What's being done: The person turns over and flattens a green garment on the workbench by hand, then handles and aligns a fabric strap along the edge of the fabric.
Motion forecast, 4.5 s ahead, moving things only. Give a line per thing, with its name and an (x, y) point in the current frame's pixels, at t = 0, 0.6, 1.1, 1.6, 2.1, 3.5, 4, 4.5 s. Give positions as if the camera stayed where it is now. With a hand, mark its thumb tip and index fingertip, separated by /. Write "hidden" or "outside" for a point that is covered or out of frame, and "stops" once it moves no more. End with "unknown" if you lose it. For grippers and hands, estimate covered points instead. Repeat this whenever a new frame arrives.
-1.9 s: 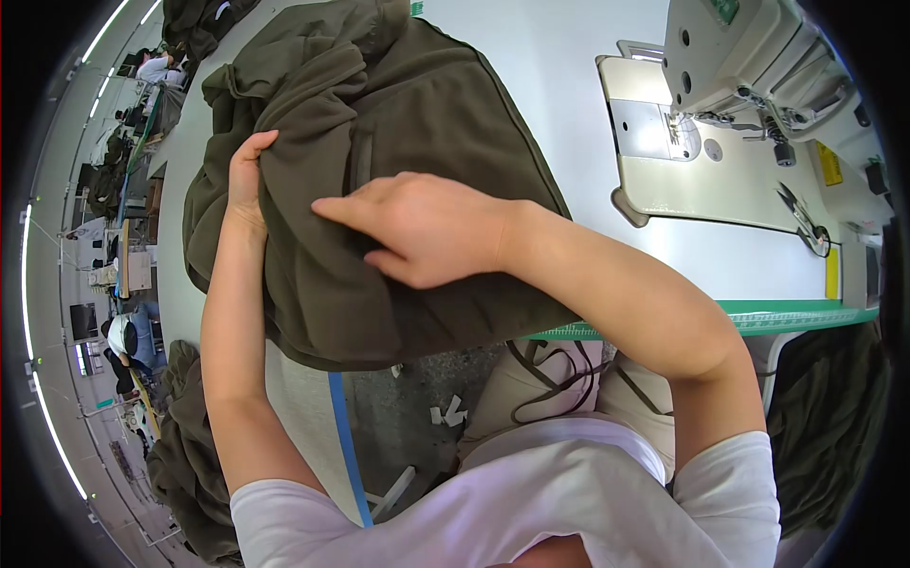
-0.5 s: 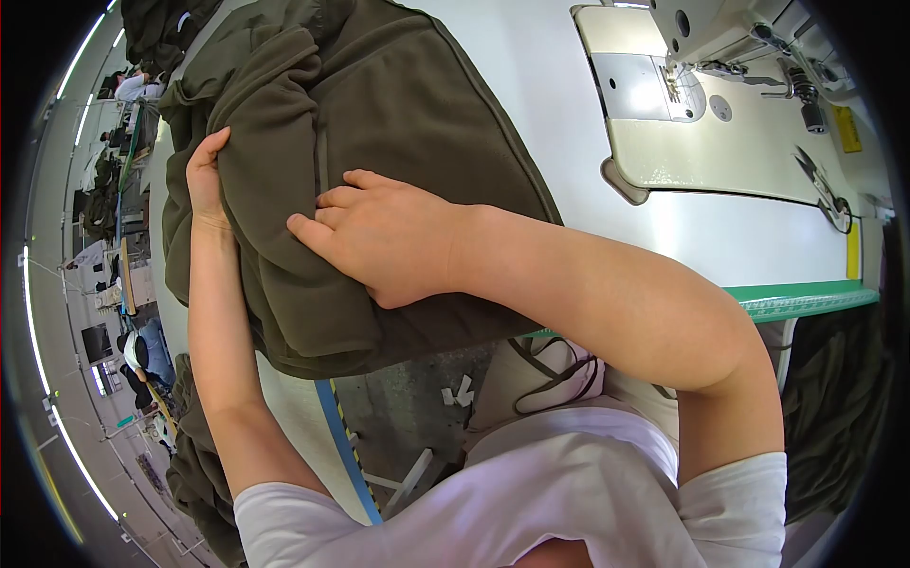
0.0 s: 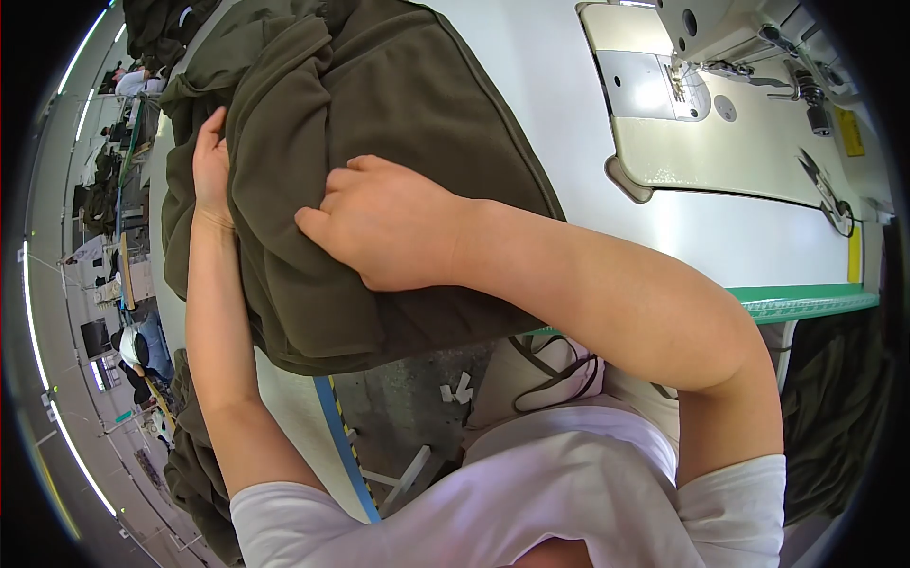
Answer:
olive green fleece jacket: (355, 149) (324, 204) (310, 212) (332, 200) (315, 239) hidden hidden (308, 246)
left hand: (225, 122)/(251, 106) (250, 110)/(305, 99) (228, 106)/(286, 93) (234, 107)/(304, 93) (274, 111)/(316, 99) unknown
right hand: (367, 244)/(330, 225) (325, 136)/(281, 122) (289, 120)/(240, 112) (450, 35)/(410, 33) (407, 351)/(376, 341) unknown

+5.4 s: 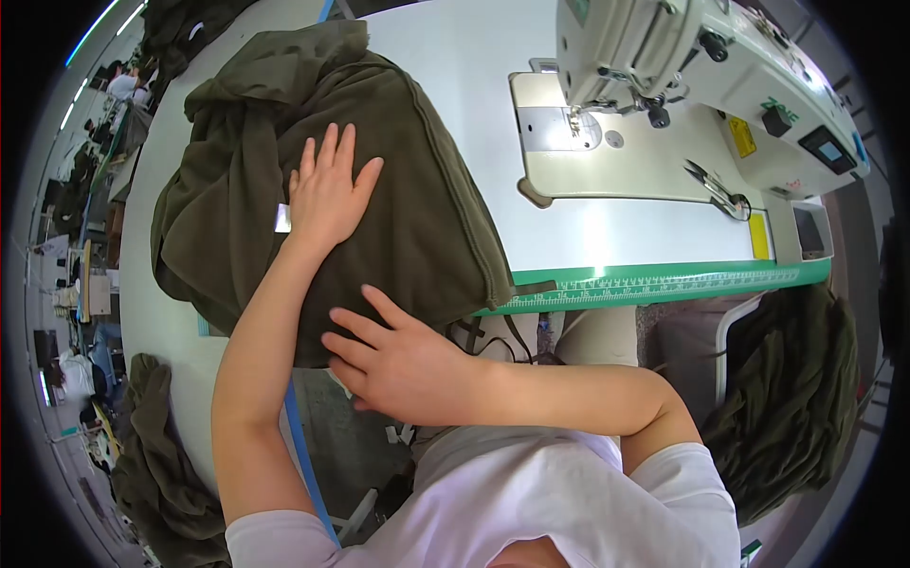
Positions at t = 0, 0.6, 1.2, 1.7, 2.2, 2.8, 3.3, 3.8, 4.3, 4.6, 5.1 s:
olive green fleece jacket: (338, 192) (345, 187) (336, 182) (329, 180) (327, 184) (336, 176) (345, 175) (355, 174) (364, 179) stops
left hand: (375, 166)/(347, 128) (378, 154)/(351, 118) (417, 138)/(394, 100) (405, 137)/(381, 96) (412, 148)/(394, 109) (402, 116)/(399, 108) (426, 119)/(397, 111) (434, 123)/(395, 108) (436, 126)/(390, 104) (444, 177)/(393, 104) (444, 183)/(389, 104)
right hand: (367, 398)/(335, 346) (404, 269)/(411, 198) (451, 125)/(453, 110) (413, 107)/(415, 117) (403, 128)/(403, 110) (423, 233)/(413, 191) (455, 273)/(449, 224) (474, 284)/(476, 225) (488, 310)/(487, 258) (493, 314)/(492, 261) (484, 324)/(476, 284)

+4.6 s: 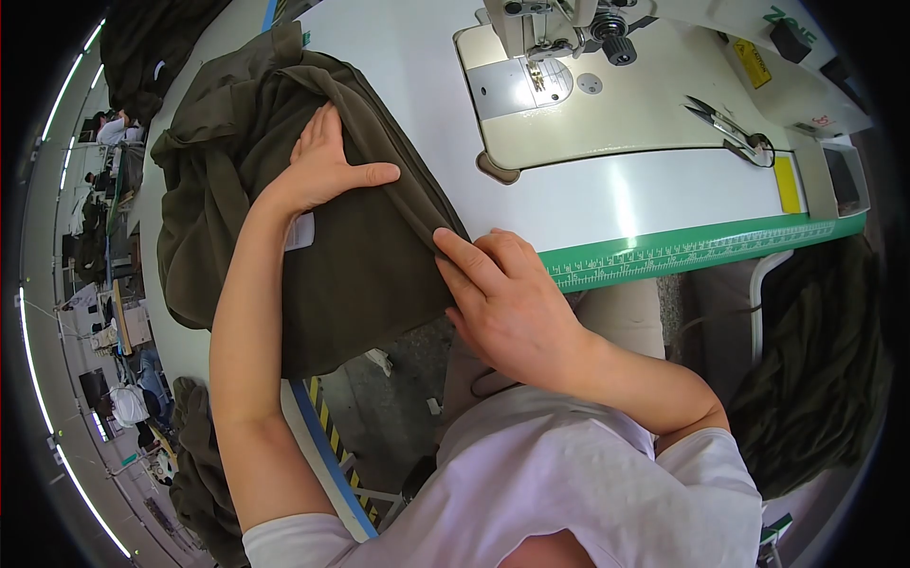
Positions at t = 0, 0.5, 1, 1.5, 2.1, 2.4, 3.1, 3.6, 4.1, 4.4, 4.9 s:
olive green fleece jacket: (310, 202) (310, 203) (317, 206) (320, 207) (316, 207) (317, 209) (321, 206) (325, 203) (326, 200) (317, 204) (291, 219)
right hand: (465, 313)/(450, 260) (451, 330)/(431, 291) (456, 338)/(436, 299) (448, 335)/(428, 296) (466, 245)/(457, 212) (466, 244)/(458, 208) (472, 249)/(453, 207) (473, 248)/(457, 208) (476, 254)/(462, 219) (475, 262)/(456, 235) (465, 259)/(457, 236)

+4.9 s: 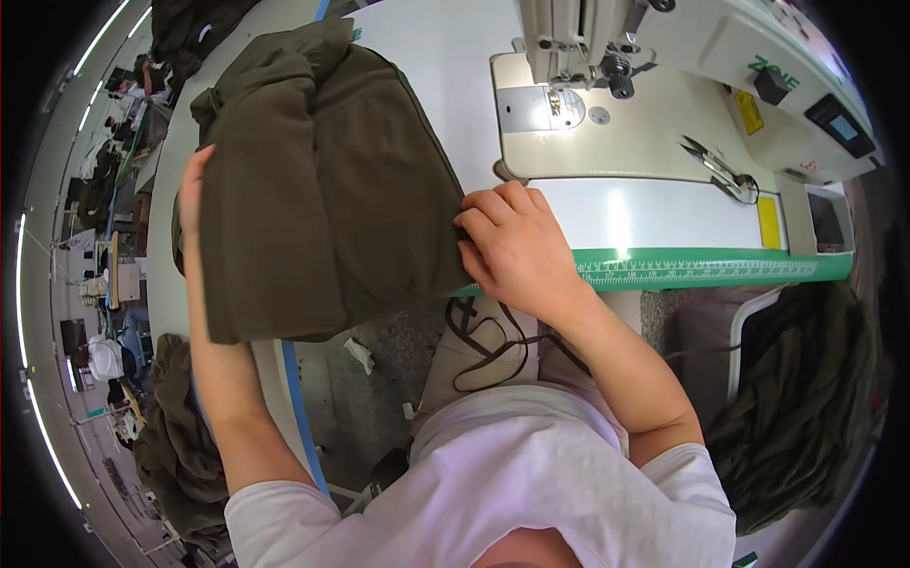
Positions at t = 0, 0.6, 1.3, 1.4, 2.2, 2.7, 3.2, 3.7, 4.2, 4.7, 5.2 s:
olive green fleece jacket: (327, 185) (262, 223) (200, 275) (224, 257) (198, 274) (205, 260) (192, 274) (239, 254) (244, 259) (235, 276) (245, 296)
left hand: (218, 149)/(243, 143) (145, 285)/(161, 273) (153, 315)/(172, 292) (148, 319)/(166, 293) (153, 315)/(178, 284) (154, 231)/(189, 196) (147, 282)/(161, 237) (175, 272)/(192, 249) (202, 279)/(206, 262) (234, 333)/(240, 318) (249, 335)/(244, 321)
right hand: (473, 245)/(469, 223) (465, 245)/(456, 224) (427, 257)/(409, 233) (372, 282)/(354, 246) (236, 285)/(257, 219) (244, 208)/(246, 193) (204, 206)/(196, 201) (277, 158)/(289, 139) (277, 194)/(298, 179) (347, 269)/(348, 246) (362, 324)/(331, 303)

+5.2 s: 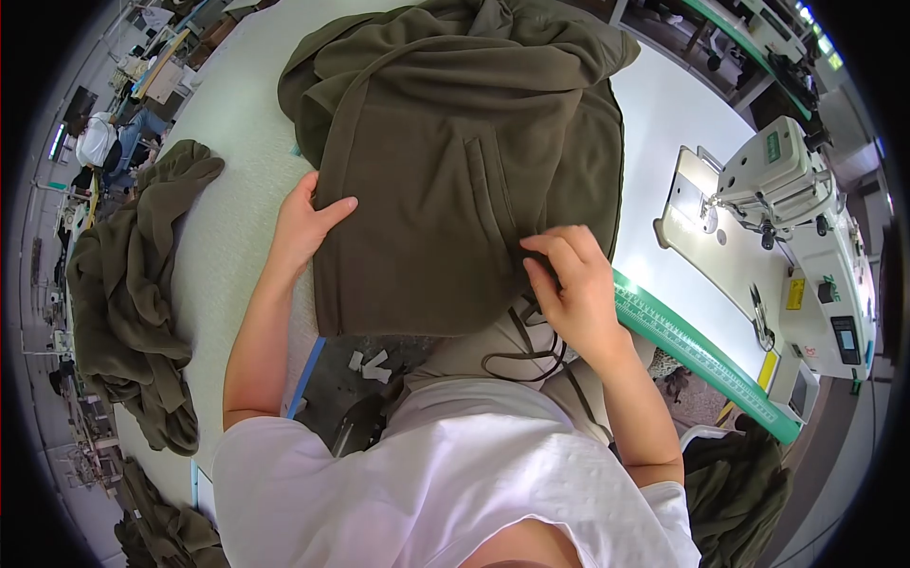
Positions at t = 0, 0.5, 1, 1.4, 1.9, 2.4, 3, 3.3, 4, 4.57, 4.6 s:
olive green fleece jacket: (458, 159) (452, 165) (450, 165) (453, 168) (452, 159) (464, 152) (446, 103) (443, 118) (429, 112) stops
left hand: (351, 196)/(347, 178) (326, 187)/(335, 182) (320, 181)/(331, 177) (329, 186)/(331, 183) (326, 172)/(325, 167) (330, 160)/(320, 139) outside (200, 29)/(210, 33) (536, 115)/(548, 101) unknown
right hand: (533, 266)/(533, 232) (500, 262)/(500, 207) unknown

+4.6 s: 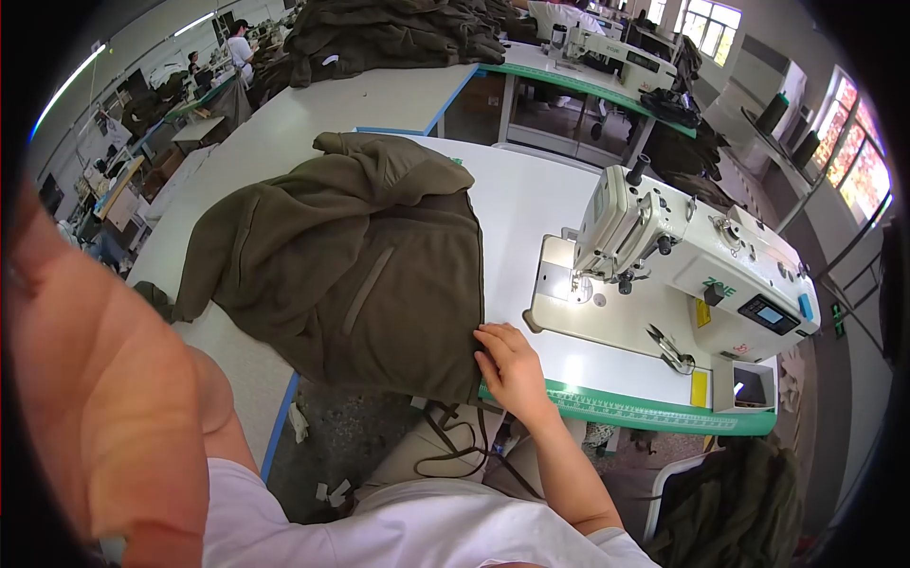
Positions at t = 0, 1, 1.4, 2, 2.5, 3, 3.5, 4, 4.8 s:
right hand: (482, 355)/(481, 334) (472, 357)/(467, 341) (470, 363)/(465, 344) (473, 366)/(467, 340) (475, 366)/(466, 341) (477, 362)/(467, 336) (479, 369)/(470, 344) (478, 370)/(469, 344) (479, 372)/(477, 347)

